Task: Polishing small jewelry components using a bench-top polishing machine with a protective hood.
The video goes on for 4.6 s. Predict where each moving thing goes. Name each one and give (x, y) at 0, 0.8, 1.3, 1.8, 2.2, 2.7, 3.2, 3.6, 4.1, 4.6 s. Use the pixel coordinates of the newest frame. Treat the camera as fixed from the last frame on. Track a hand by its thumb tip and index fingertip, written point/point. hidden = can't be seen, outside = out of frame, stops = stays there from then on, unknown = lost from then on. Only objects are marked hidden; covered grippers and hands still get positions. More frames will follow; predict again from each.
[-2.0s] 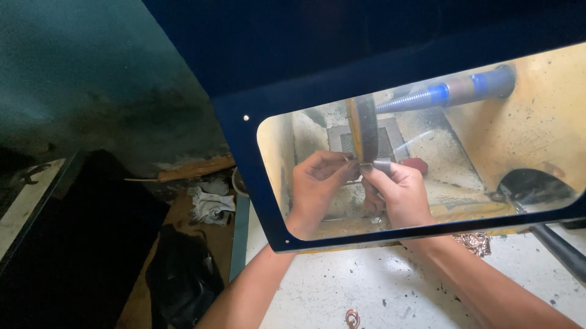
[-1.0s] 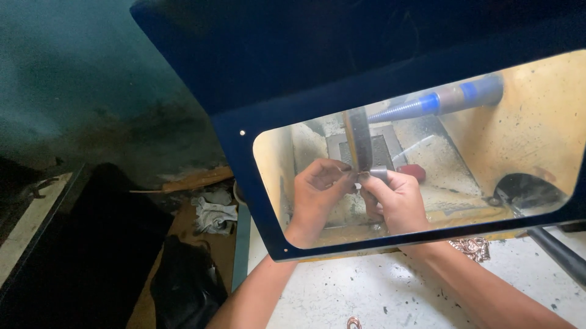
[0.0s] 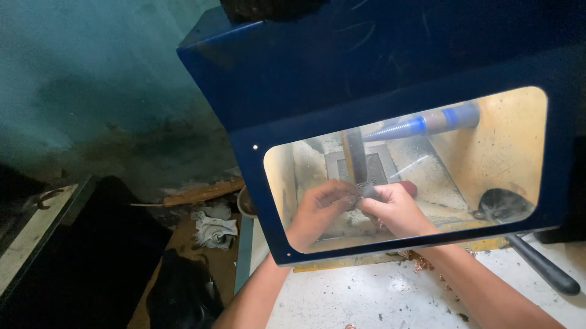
small copper-coloured jewelry piece: (358, 195) (356, 195) (355, 185) (352, 185) (355, 187) (354, 186) (351, 184) (352, 185) (352, 184) (354, 189)
left hand: (353, 199)/(358, 193) (353, 192)/(355, 187) (350, 187)/(351, 183) (355, 188)/(348, 174) (358, 192)/(350, 176) (356, 189)/(348, 175) (355, 190)/(347, 177) (356, 189)/(348, 177) (354, 189)/(346, 177) (355, 197)/(346, 184)
right hand: (357, 202)/(362, 214) (356, 203)/(372, 206) (347, 191)/(361, 211) (351, 187)/(353, 202) (355, 182)/(361, 204) (352, 180)/(364, 201) (351, 180)/(361, 199) (352, 179)/(361, 199) (351, 179)/(361, 196) (350, 193)/(362, 212)

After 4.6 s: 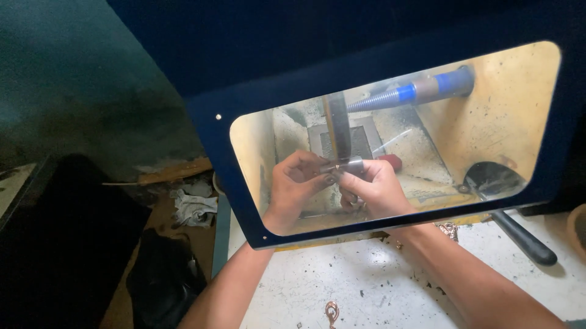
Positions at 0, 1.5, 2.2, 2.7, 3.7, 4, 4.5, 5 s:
left hand: (336, 176)/(327, 162) (335, 174)/(329, 164) (335, 172)/(326, 156) (328, 159)/(310, 145) (330, 166)/(316, 138) (330, 168)/(320, 139) (334, 161)/(321, 140) (330, 162)/(317, 142)
right hand: (330, 172)/(343, 192) (327, 171)/(336, 175) (336, 170)/(350, 145) (341, 166)/(350, 148) (332, 168)/(352, 144) (331, 171)/(350, 143) (334, 162)/(358, 136) (330, 159)/(356, 137)

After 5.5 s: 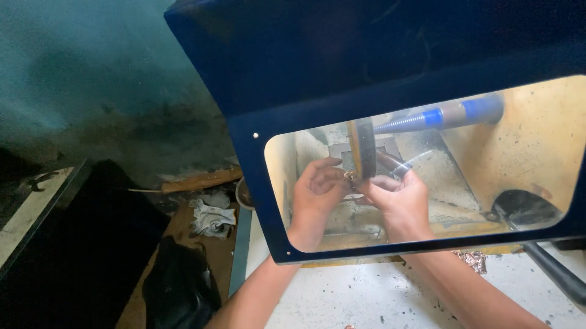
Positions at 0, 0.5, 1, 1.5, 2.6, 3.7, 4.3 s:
small copper-coloured jewelry piece: (351, 177) (355, 182) (357, 178) (357, 181) (356, 182) (367, 188) (355, 183)
right hand: (350, 180)/(378, 156) (360, 188)/(386, 152) (355, 178)/(377, 157) (356, 177)/(377, 162) (354, 184)/(378, 163) (365, 183)/(394, 164) (353, 182)/(383, 160)

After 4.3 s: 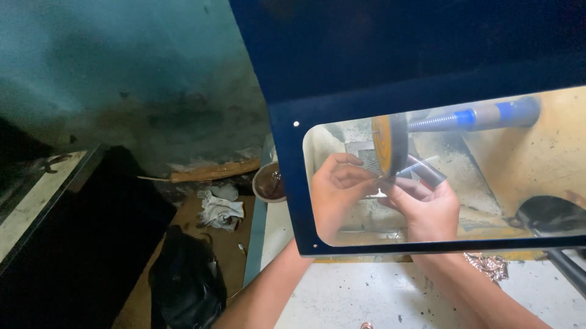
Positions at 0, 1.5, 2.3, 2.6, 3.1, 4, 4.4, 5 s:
left hand: (381, 183)/(362, 163) (380, 179)/(361, 164) (380, 181)/(368, 162) (381, 177)/(368, 160) (376, 179)/(363, 160) (376, 183)/(372, 170) (373, 178)/(371, 168) (381, 169)/(380, 165)
right hand: (378, 181)/(408, 160) (383, 177)/(412, 151) (393, 179)/(406, 164) (390, 178)/(403, 163) (381, 178)/(399, 160) (373, 189)/(373, 188) (374, 189)/(378, 199) (381, 182)/(383, 194)

